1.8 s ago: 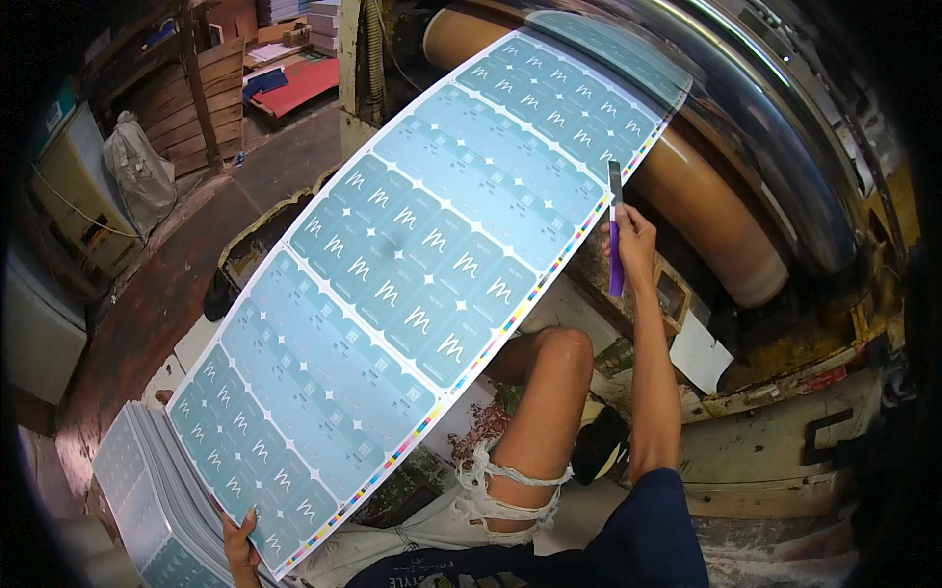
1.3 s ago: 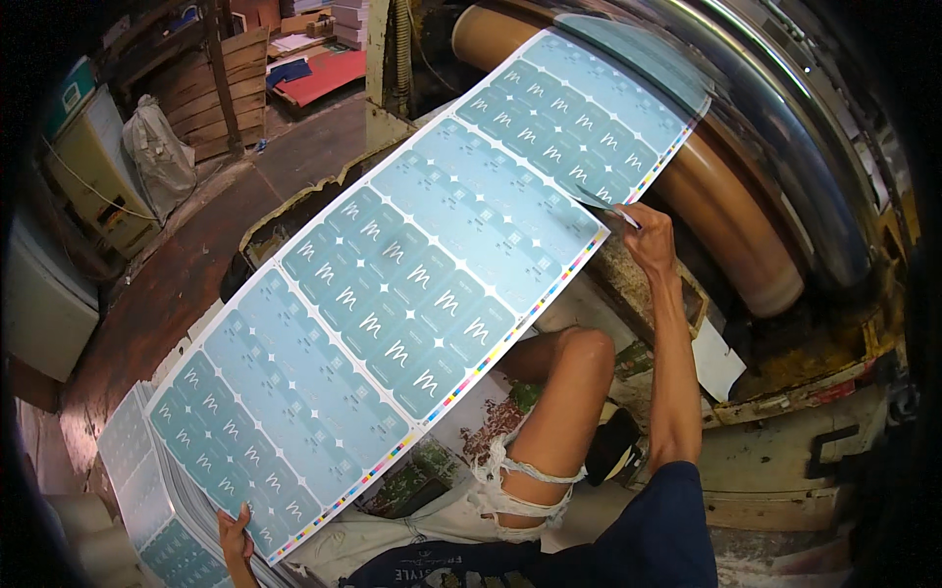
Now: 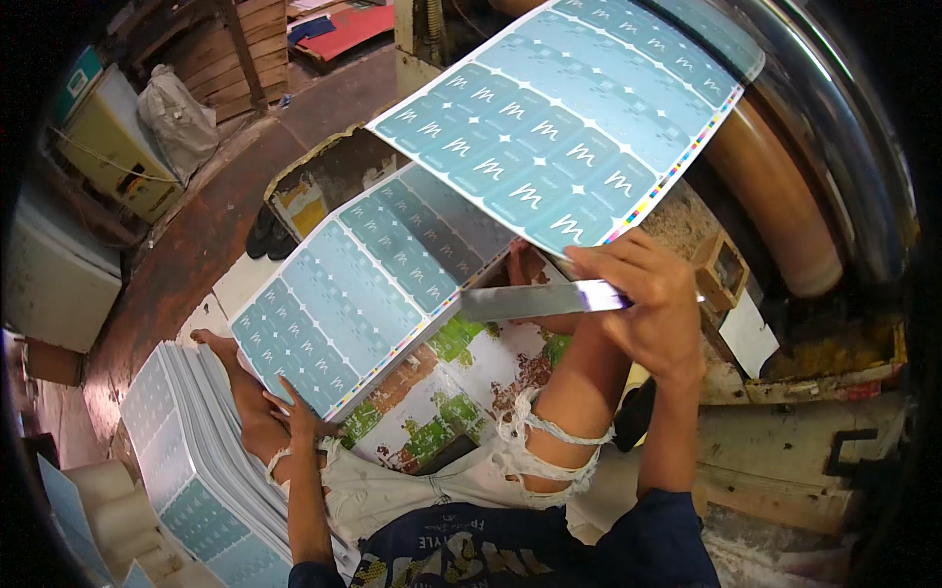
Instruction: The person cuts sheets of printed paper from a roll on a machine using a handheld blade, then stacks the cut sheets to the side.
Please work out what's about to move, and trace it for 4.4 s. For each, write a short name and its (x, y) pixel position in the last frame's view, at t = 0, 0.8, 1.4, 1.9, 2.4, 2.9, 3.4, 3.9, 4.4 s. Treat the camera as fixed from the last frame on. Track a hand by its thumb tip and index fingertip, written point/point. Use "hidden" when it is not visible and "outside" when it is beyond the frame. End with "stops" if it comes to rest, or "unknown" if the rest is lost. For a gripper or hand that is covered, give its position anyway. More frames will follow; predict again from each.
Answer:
purple-handled knife: (556, 300) (729, 297) (737, 346) (752, 335) (772, 302) (706, 280) (639, 230) (621, 180) (587, 237)
teal printed sheet: (577, 115) (560, 99) (561, 106) (544, 115) (539, 107) (396, 279) (360, 338) (356, 348) (394, 264)
teal printed sheet: hidden hidden hidden hidden hidden (602, 76) (603, 78) (622, 86) (607, 116)
left hand: (330, 418)/(265, 380) (480, 208)/(452, 194) (446, 246)/(420, 232) (432, 261)/(399, 252) (442, 251)/(402, 244) (270, 440)/(256, 425) (251, 476)/(237, 458) (251, 487)/(241, 474) (290, 372)/(282, 365)
right hand: (601, 295)/(578, 252) (717, 288)/(718, 275) (720, 329)/(720, 337) (742, 311)/(735, 323) (763, 277)/(759, 285) (717, 271)/(707, 262) (636, 214)/(636, 208) (643, 192)/(630, 171) (604, 242)/(590, 216)

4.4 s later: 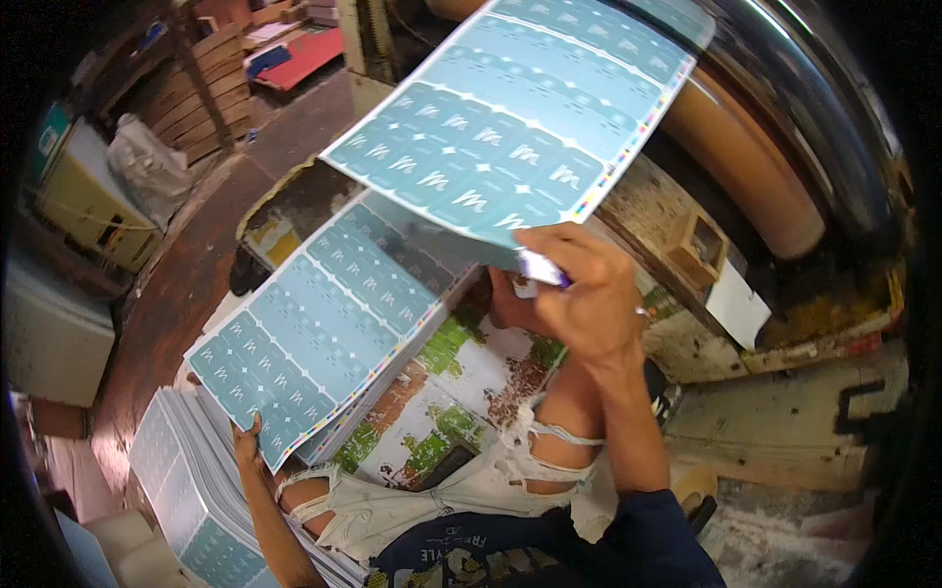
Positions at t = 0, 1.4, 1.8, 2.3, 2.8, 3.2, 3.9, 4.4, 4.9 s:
purple-handled knife: (523, 262) (668, 395) (648, 440) (651, 426) (666, 402) (671, 400) (713, 325) (628, 263) (615, 194)
teal printed sheet: (346, 291) (474, 253) stops
teal printed sheet: (533, 106) (424, 135) (362, 200) (339, 233) (323, 282) (295, 335) (311, 393) (336, 438) (341, 412)
teal printed sheet: hidden hidden hidden hidden hidden (482, 95) (522, 113) (556, 107) (623, 99)
left hand: (257, 417)/(248, 410) (267, 338)/(261, 324) (214, 405)/(209, 387) (209, 428)/(203, 410) (216, 463)/(208, 448) (202, 500)/(204, 491) (224, 535)/(212, 527) (253, 570)/(236, 557) (254, 563)/(242, 559)
right hand: (545, 264)/(524, 236) (645, 378)/(650, 381) (624, 421)/(631, 423) (625, 411)/(639, 404) (654, 380)/(653, 387) (650, 378)/(657, 385) (719, 313)/(705, 299) (614, 277)/(607, 266) (638, 206)/(623, 179)

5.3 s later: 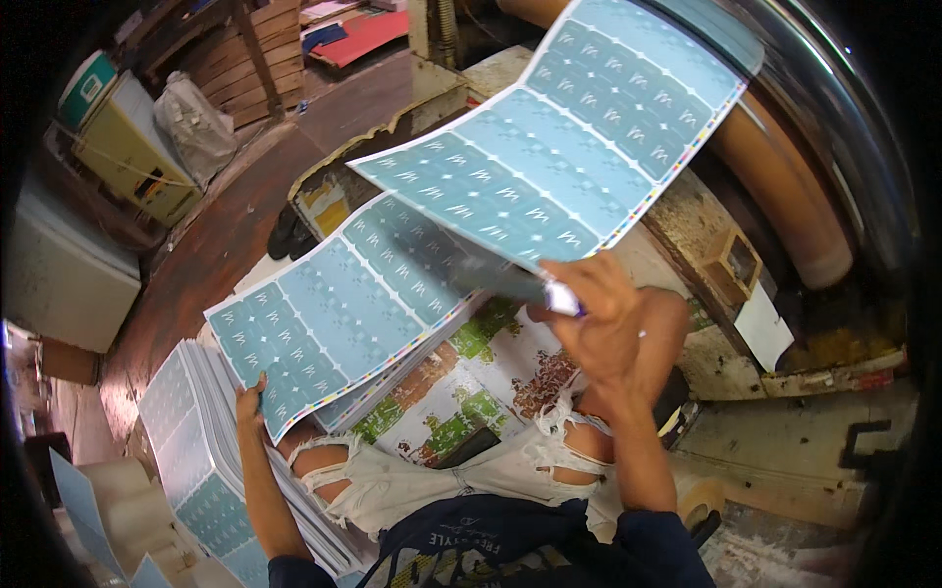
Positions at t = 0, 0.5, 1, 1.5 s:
purple-handled knife: (533, 291) (525, 316) (737, 315) (728, 358)
teal printed sheet: (371, 290) (378, 244) hidden hidden
teal printed sheet: (574, 143) (612, 147) (507, 168) (460, 194)
left hand: (265, 377)/(258, 371) (370, 248)/(410, 246) (376, 351)/(353, 334) (345, 371)/(318, 355)
right hand: (565, 302)/(551, 266) (543, 323)/(534, 274) (712, 300)/(707, 306) (708, 340)/(720, 343)

